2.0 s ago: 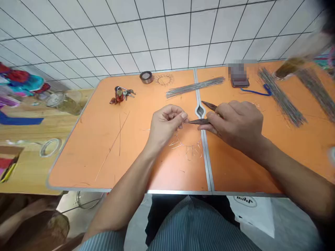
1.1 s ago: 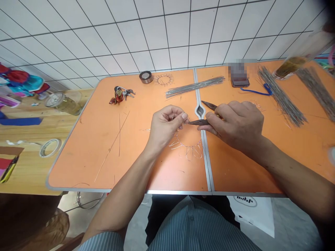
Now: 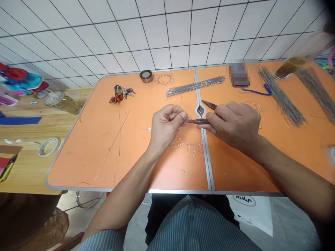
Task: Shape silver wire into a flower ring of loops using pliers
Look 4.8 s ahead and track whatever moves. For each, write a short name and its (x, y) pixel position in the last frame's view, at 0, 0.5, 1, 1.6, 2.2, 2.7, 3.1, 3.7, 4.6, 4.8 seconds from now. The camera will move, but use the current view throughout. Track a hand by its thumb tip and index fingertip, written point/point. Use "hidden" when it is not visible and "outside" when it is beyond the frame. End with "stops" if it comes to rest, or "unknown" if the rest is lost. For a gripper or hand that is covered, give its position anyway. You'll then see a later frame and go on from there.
left hand: (192, 111)/(184, 117) (192, 111)/(185, 117) (191, 109)/(183, 117) (186, 106)/(179, 111) (185, 106)/(178, 111) (187, 107)/(181, 113) (189, 107)/(182, 113) (187, 107)/(181, 114) (191, 111)/(185, 116) (186, 106)/(180, 111)
right hand: (197, 128)/(214, 123) (195, 127)/(214, 123) (195, 123)/(210, 122) (197, 126)/(214, 119) (199, 126)/(214, 119) (198, 126)/(213, 121) (197, 126)/(215, 122) (195, 124)/(214, 124) (196, 120)/(210, 124) (196, 119)/(209, 121)

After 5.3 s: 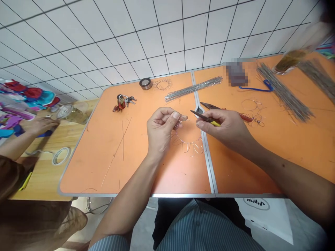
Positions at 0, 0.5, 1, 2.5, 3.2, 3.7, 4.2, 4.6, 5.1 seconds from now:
silver wire ring of loops: (188, 135) (190, 136) (192, 138) (183, 131) (181, 130) (180, 128) (172, 123) (170, 126) (169, 125)
yellow-handled small pliers: (208, 120) (205, 125) (203, 125) (204, 136) (199, 136) stops
red-handled long-nose pliers: (222, 109) (222, 109) (222, 109) (222, 109) (215, 112) (215, 110) (198, 115) (196, 122) (192, 121)
left hand: (181, 110)/(176, 115) (187, 113)/(182, 118) (188, 114)/(183, 119) (177, 107)/(171, 113) (174, 105)/(170, 113) (171, 104)/(167, 111) (159, 99)/(156, 107) (153, 99)/(151, 106) (152, 100)/(151, 107)
right hand: (198, 122)/(200, 126) (196, 126)/(205, 133) (196, 126)/(205, 132) (211, 124)/(215, 124) (221, 112)/(224, 113) (222, 102)/(214, 111) (204, 122)/(203, 129) (205, 124)/(200, 126) (206, 122)/(200, 113)

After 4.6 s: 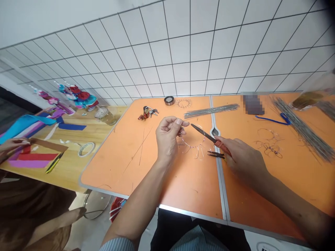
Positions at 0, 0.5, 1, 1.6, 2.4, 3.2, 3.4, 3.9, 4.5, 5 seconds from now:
left hand: (183, 118)/(178, 122) (183, 118)/(178, 123) (184, 118)/(179, 123) (186, 120)/(182, 125) (187, 121)/(182, 125) (188, 121)/(183, 126) stops
right hand: (221, 145)/(215, 146) (223, 144)/(218, 134) (219, 143)/(217, 134) (222, 144)/(217, 135) (221, 144)/(217, 137) (221, 145)/(216, 143) (221, 144)/(217, 144) (222, 144)/(220, 149) (225, 146)/(221, 151) (223, 146)/(222, 153)

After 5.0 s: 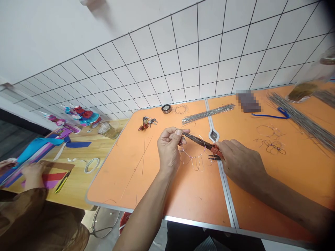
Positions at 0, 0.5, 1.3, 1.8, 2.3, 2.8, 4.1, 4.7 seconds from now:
silver wire ring of loops: (194, 149) (194, 149) (195, 146) (209, 153) (209, 152) (209, 152) (205, 153) (211, 152)
red-handled long-nose pliers: (213, 148) (213, 148) (225, 134) (225, 139) (230, 141) (229, 137) (225, 138) (231, 133)
left hand: (183, 129)/(180, 133) (184, 129)/(180, 133) (182, 128)/(179, 133) (201, 137)/(195, 140) (202, 138)/(196, 140) (204, 139)/(199, 141) (202, 139)/(199, 141) (206, 142)/(201, 146)
right hand: (221, 148)/(221, 155) (218, 147)/(221, 154) (225, 140)/(221, 141) (216, 146)/(217, 149) (218, 146)/(222, 150) (217, 145)/(220, 146) (212, 146)/(220, 144) (221, 138)/(225, 140)

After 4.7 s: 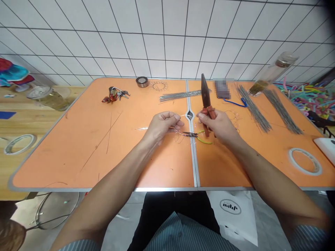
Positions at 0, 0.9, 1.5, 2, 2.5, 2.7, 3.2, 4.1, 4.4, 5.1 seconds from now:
silver wire ring of loops: (187, 127) (180, 121) (179, 123) (179, 122) (178, 117) (174, 114) (177, 112) (178, 120) (178, 122) (175, 123)
red-handled long-nose pliers: (208, 108) (229, 129) stops
left hand: (184, 115)/(179, 121) (177, 110)/(173, 114) (178, 111)/(175, 115) (174, 101)/(177, 113) (168, 105)/(167, 107) (158, 103)/(156, 103) (172, 104)/(172, 109) (178, 106)/(176, 111) (180, 108)/(177, 115) (178, 104)/(175, 111)
right hand: (198, 113)/(202, 117) (188, 118)/(189, 125) (189, 119)/(191, 124) (191, 120)/(191, 124) (196, 113)/(192, 120) (186, 115)/(188, 113) (187, 105)/(188, 107) (184, 114)/(186, 114) (184, 113)/(186, 113) (184, 112)/(187, 116)

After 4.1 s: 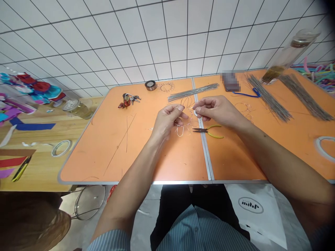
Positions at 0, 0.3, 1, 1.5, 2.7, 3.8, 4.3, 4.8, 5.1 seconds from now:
left hand: (185, 104)/(184, 109) (188, 105)/(185, 112) (186, 101)/(183, 108) (183, 103)/(180, 106) (188, 106)/(185, 109) (188, 106)/(185, 111) (190, 109)/(185, 112) (187, 108)/(186, 110) (188, 107)/(186, 112)

